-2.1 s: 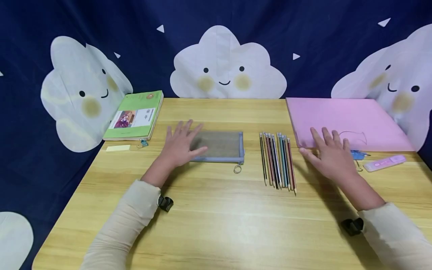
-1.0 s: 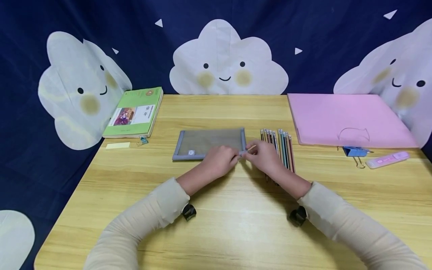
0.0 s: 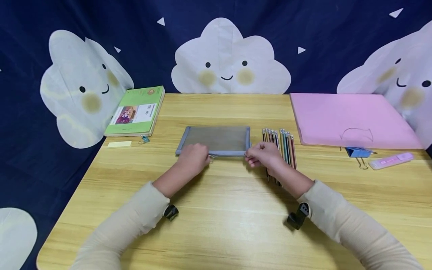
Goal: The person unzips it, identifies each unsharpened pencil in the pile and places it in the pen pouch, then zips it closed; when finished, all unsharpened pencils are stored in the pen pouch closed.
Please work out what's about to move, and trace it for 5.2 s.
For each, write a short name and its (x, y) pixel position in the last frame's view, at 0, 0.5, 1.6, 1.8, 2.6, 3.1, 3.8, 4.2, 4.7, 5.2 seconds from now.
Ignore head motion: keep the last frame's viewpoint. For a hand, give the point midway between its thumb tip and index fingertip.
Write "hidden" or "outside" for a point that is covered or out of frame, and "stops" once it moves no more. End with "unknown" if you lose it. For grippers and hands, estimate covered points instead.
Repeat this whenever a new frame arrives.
gray mesh pen pouch: (215, 141) (215, 141) (218, 145) (217, 149) (219, 150) stops
red striped pencil: (295, 160) (295, 160) (295, 160) (295, 160) (297, 163) (315, 189) stops
yellow unsharpened pencil: (292, 157) (292, 157) (292, 157) (292, 157) (292, 157) (292, 161) (297, 124) (243, 146) hidden hidden
left hand: (203, 159) (168, 155) (208, 150) (208, 149) (214, 149) (214, 149) (215, 148) stops
right hand: (248, 154) (250, 153) (272, 136) (289, 135) (294, 148) (293, 151) (298, 124) (246, 142) (245, 140) (291, 144)

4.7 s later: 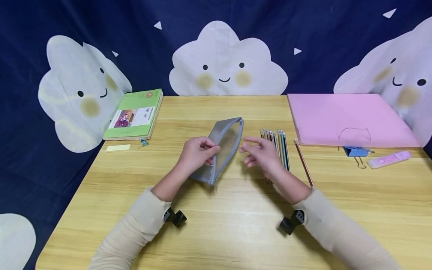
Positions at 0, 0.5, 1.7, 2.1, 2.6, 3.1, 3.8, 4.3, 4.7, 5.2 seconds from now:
black and yellow striped pencil: (287, 159) (287, 161) (301, 172) stops
teal unsharpened pencil: (283, 156) (283, 156) (289, 160) (291, 134) (242, 147) hidden hidden hidden hidden hidden
yellow unsharpened pencil: (281, 159) (281, 159) (281, 159) (281, 159) (281, 159) (281, 159) (281, 159) (282, 158) (285, 161) (289, 132)
right hand: (243, 141) (289, 144) (288, 157) (288, 135) (239, 148) (227, 151) (288, 138) (282, 151) (284, 155) (286, 135)

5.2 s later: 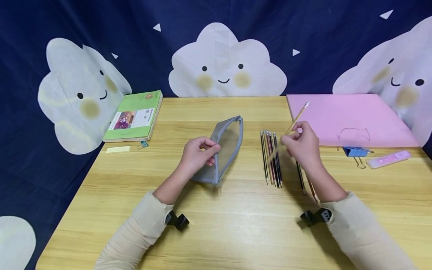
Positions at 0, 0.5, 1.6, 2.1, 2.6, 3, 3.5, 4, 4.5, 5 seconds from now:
yellow unsharpened pencil: (288, 133) (245, 147) hidden hidden hidden hidden hidden hidden hidden hidden
dark blue striped pencil: (278, 160) (278, 160) (278, 160) (278, 160) (286, 160) (296, 165) stops
black unsharpened pencil: (275, 160) (275, 160) (275, 160) (275, 160) (275, 160) (281, 162) (283, 148) (258, 135) (229, 147) hidden
right hand: (285, 135) (240, 151) (279, 140) (276, 146) (277, 149) (280, 157) (282, 145) (257, 137) (230, 155) (265, 142)

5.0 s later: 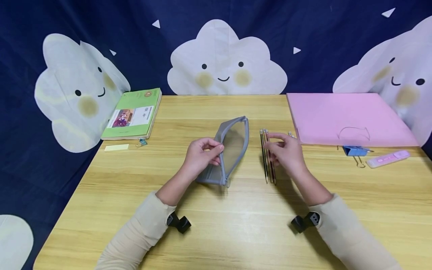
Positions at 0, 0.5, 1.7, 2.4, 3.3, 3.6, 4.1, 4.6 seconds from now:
red striped pencil: (271, 158) (274, 158) hidden (290, 159) stops
yellow unsharpened pencil: (268, 156) (268, 156) (279, 125) hidden hidden hidden hidden hidden
left hand: (221, 148) (221, 148) (221, 148) (224, 150) (220, 146) (220, 145) (230, 162) (225, 186)
right hand: (265, 141) (270, 151) (270, 132) (228, 155) (233, 186) (230, 186) (237, 180) (237, 177)

